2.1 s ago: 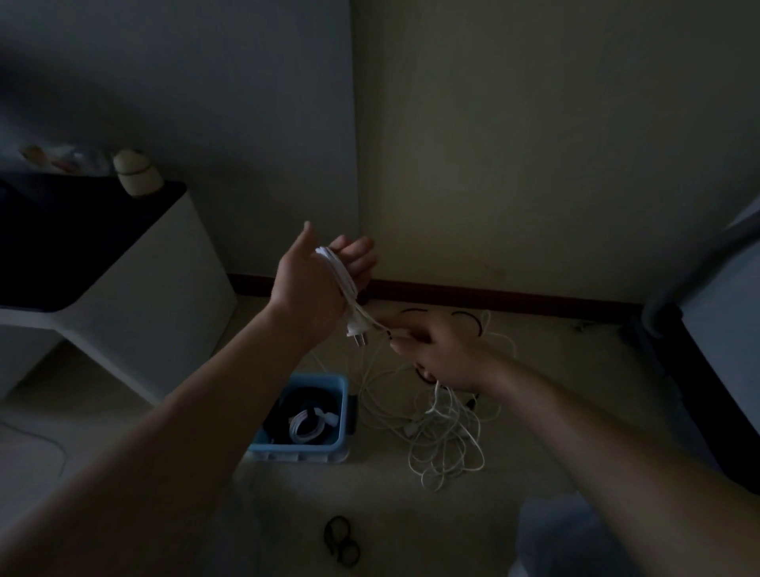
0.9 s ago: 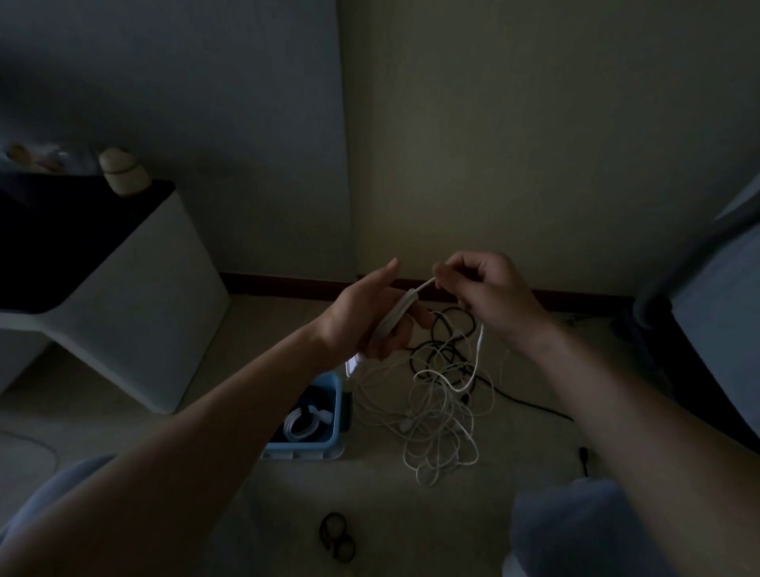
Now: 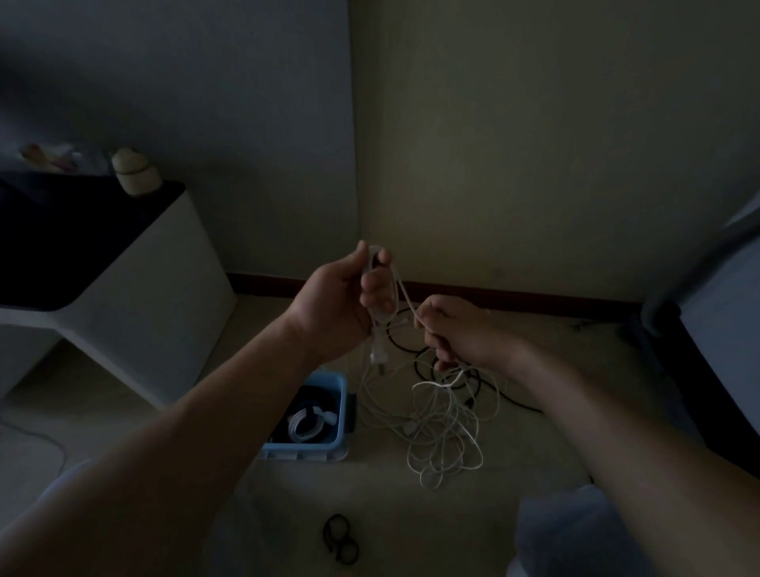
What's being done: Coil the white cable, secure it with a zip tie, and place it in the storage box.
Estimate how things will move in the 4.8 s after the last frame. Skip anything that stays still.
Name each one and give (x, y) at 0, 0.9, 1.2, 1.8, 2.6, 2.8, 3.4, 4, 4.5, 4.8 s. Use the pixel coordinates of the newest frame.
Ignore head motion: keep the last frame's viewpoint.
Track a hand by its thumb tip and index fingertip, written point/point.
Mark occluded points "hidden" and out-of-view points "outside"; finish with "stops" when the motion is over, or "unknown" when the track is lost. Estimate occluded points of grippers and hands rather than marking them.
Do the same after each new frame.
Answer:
white power cable: (391, 300) (380, 308) (404, 314) (408, 306) (362, 285) (354, 288) (402, 318) (419, 318) (386, 282) (353, 287)
left hand: (371, 246)/(387, 260) (375, 263)/(396, 281) (396, 282)/(408, 318) (420, 282)/(421, 310) (336, 229)/(365, 234) (324, 227)/(362, 234) (414, 276)/(446, 319) (427, 295)/(436, 325) (359, 232)/(364, 247) (325, 230)/(345, 243)
right hand: (417, 309)/(418, 329) (407, 327)/(407, 344) (420, 313)/(416, 321) (434, 287)/(437, 298) (412, 327)/(407, 333) (392, 337)/(376, 336) (408, 316)/(411, 318) (435, 287)/(446, 294) (421, 303)/(434, 348) (403, 340)/(403, 350)

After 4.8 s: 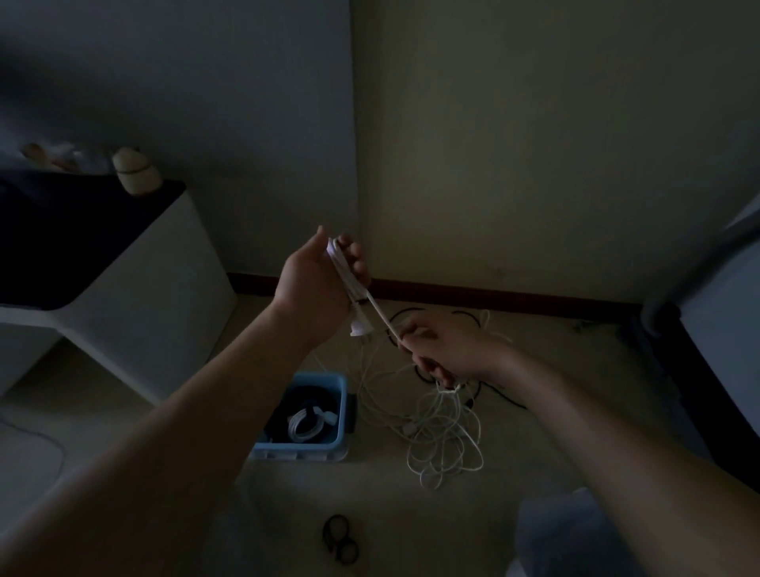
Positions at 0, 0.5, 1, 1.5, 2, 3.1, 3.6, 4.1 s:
white power cable: (355, 287) (379, 301) (403, 314) (411, 308) (416, 295) (379, 295) (401, 316) (406, 311)
left hand: (327, 230)/(347, 243) (373, 245)/(400, 279) (412, 263)/(426, 331) (418, 290)/(429, 322) (395, 261)/(401, 274) (391, 258)/(398, 284) (408, 277)/(416, 332) (419, 290)/(419, 326)
right hand: (405, 340)/(404, 350) (396, 324)/(398, 339) (421, 309)/(425, 324) (430, 292)/(437, 289) (424, 296)/(428, 315) (402, 330)/(383, 327) (436, 305)/(434, 291) (435, 287)/(443, 279)

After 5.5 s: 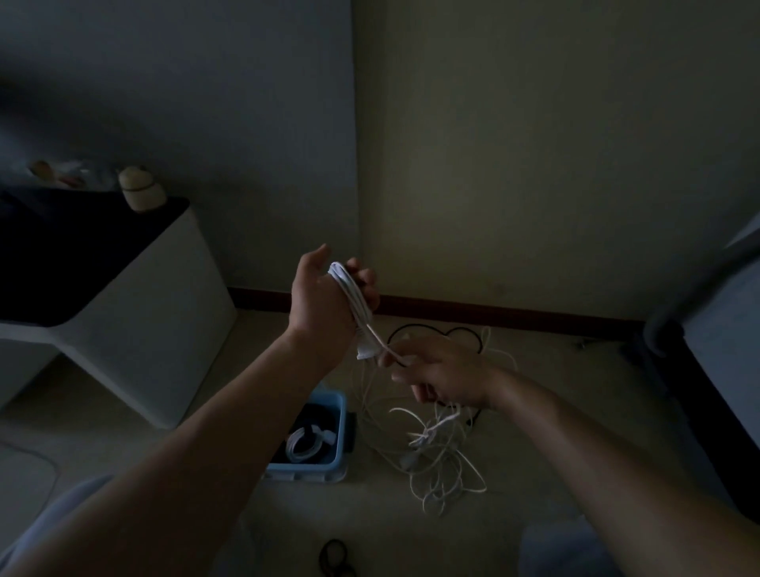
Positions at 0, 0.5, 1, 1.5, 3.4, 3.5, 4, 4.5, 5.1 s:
white power cable: (359, 305) (356, 301) (398, 346) (414, 347) (408, 324) (400, 324) (414, 325) (389, 292) (355, 296)
left hand: (327, 249)/(356, 269) (355, 255)/(370, 270) (416, 289)/(416, 362) (431, 321)/(416, 359) (388, 278)/(403, 328) (408, 280)/(409, 340) (422, 305)/(404, 337) (356, 247)/(359, 274) (327, 244)/(354, 262)
right hand: (389, 371)/(380, 369) (385, 367)/(375, 363) (410, 342)/(401, 341) (443, 308)/(438, 325) (404, 325)/(399, 346) (407, 321)/(405, 332) (434, 310)/(456, 315) (437, 325)/(452, 348) (406, 354)/(391, 356)

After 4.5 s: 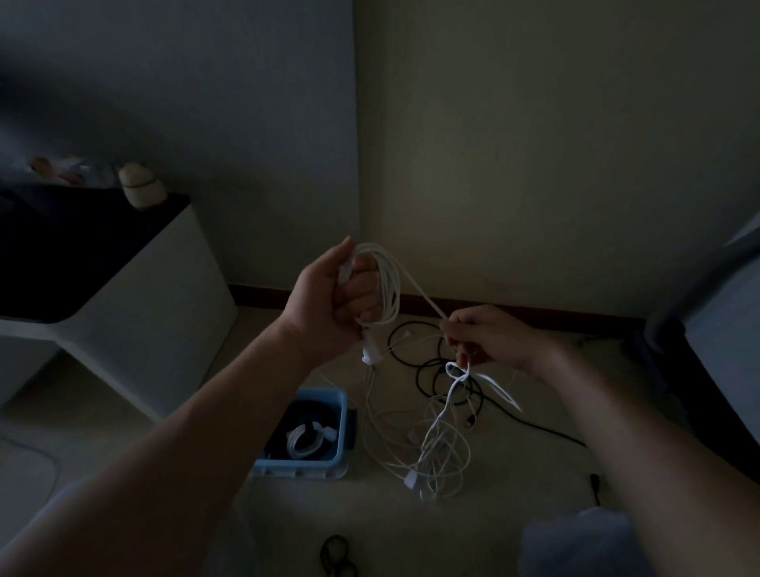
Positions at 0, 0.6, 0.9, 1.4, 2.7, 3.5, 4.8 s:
white power cable: (391, 288) (357, 292) (377, 312) (403, 344) (415, 332) (397, 312) (409, 307)
left hand: (357, 243)/(361, 269) (329, 239)/(356, 258) (368, 257)/(391, 283) (421, 303)/(432, 335) (417, 307)/(396, 334) (383, 270)/(378, 296) (392, 252)/(385, 288)
right hand: (438, 321)/(454, 344) (408, 350)/(393, 352) (396, 352)/(384, 355) (412, 338)/(411, 344) (422, 328)/(447, 354) (449, 347)/(441, 340) (414, 305)/(392, 317)

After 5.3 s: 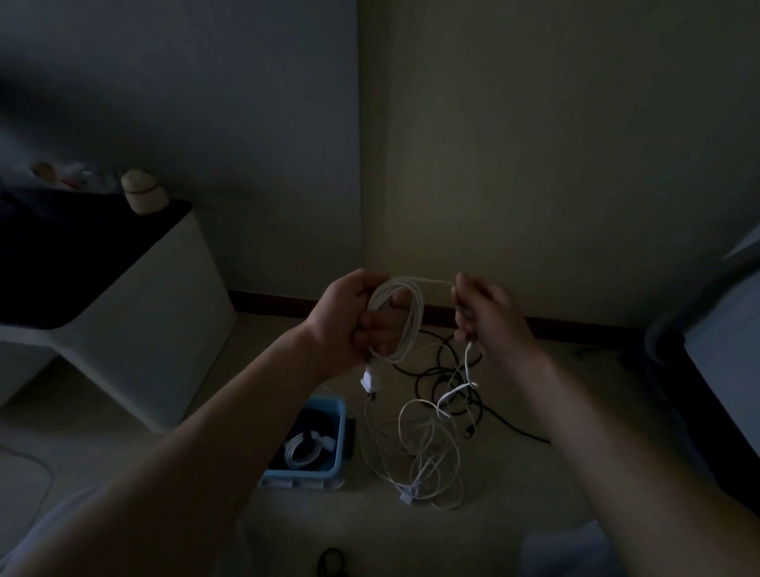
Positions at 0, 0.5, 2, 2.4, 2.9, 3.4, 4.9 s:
white power cable: (414, 316) (376, 308) (412, 337) (405, 316) (347, 300) (370, 292) (367, 308)
left hand: (393, 284)/(399, 304) (342, 252)/(365, 266) (422, 313)/(428, 351) (375, 271)/(392, 300) (297, 244)/(342, 263) (400, 280)/(394, 308) (332, 251)/(358, 267)
right hand: (456, 274)/(454, 298) (395, 336)/(388, 358) (433, 305)/(435, 310) (429, 314)/(439, 344) (408, 349)/(392, 352) (392, 345)/(386, 351) (404, 355)/(391, 343)

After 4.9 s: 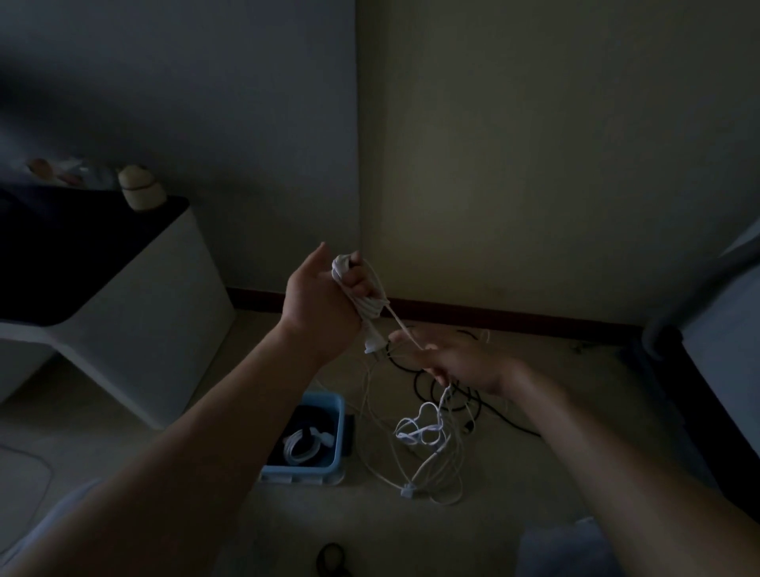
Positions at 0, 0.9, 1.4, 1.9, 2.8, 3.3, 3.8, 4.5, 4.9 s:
white power cable: (366, 303) (336, 284) (385, 296) (413, 329) (393, 300) (344, 295) (374, 292) (365, 300) (359, 298)
left hand: (330, 247)/(357, 263) (320, 227)/(336, 249) (410, 292)/(413, 320) (419, 300)/(416, 349) (356, 246)/(365, 282) (301, 254)/(323, 274) (342, 244)/(347, 271) (331, 240)/(360, 259) (335, 243)/(364, 275)
right hand: (403, 350)/(390, 338) (391, 363)/(377, 356) (405, 321)/(396, 323) (414, 319)/(437, 320) (445, 369)/(425, 352) (474, 356)/(477, 359) (450, 379)/(441, 328) (403, 345)/(389, 347) (380, 355)/(377, 366)

